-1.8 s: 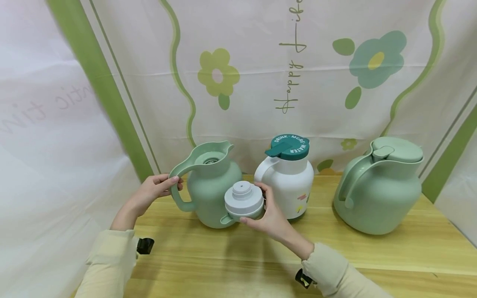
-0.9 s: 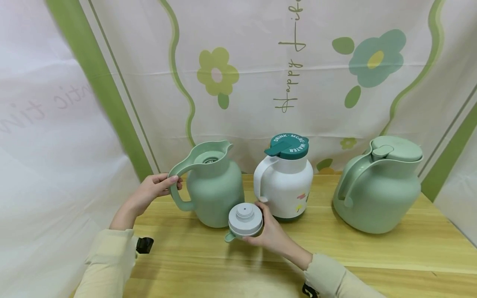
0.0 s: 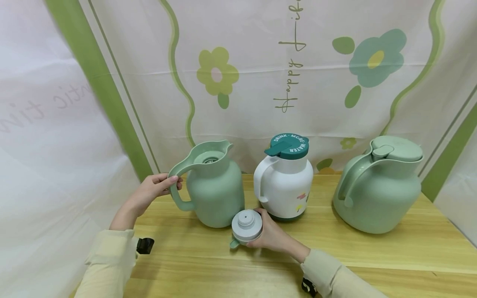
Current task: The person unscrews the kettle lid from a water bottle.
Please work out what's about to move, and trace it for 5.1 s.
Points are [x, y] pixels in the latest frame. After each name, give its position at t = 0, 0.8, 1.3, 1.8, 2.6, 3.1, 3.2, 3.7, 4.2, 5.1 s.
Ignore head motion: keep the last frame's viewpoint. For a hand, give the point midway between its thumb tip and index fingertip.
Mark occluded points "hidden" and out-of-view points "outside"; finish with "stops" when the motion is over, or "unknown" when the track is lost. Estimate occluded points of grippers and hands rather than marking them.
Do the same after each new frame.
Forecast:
left hand: [178, 182] [178, 182] [176, 178] [175, 171] [171, 150] [206, 160] [215, 165] [241, 174] [251, 169] [264, 177]
right hand: [250, 228] [252, 232] [252, 232] [253, 231] [259, 216] [277, 201] [282, 196] [306, 166] [316, 144] [288, 143]

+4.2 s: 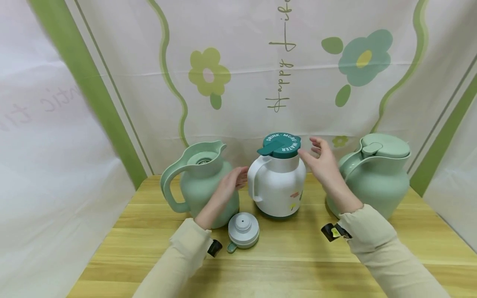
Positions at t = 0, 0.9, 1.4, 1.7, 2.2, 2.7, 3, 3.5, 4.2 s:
left hand: [245, 168] [258, 176] stops
right hand: [307, 142] [281, 142] unknown

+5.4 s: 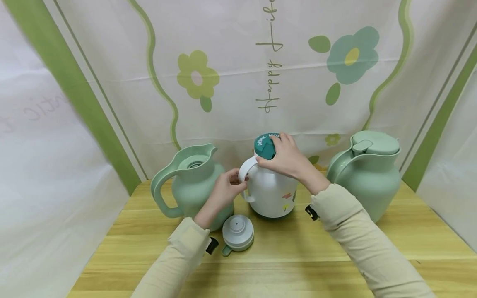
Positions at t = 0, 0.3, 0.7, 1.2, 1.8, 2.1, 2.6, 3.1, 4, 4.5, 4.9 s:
left hand: [248, 180] [248, 180] [246, 177] [247, 175] [246, 174] [249, 164] [249, 165] [248, 164] [245, 170] stops
right hand: [265, 147] [267, 148] [273, 148] [275, 148] [285, 145] [280, 143] [280, 145] [284, 144] [276, 144] [277, 144] [274, 141]

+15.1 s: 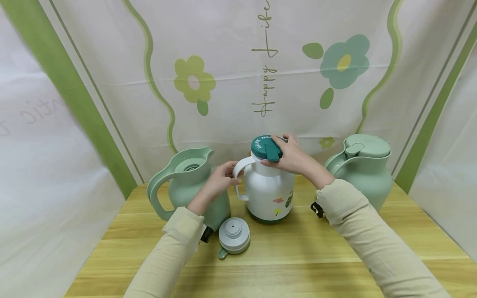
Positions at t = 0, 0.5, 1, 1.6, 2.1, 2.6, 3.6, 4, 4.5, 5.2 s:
right hand: [268, 149] [281, 147] [268, 138] [265, 143] [265, 143] [265, 144] [267, 145] [269, 145] [264, 146] [264, 146]

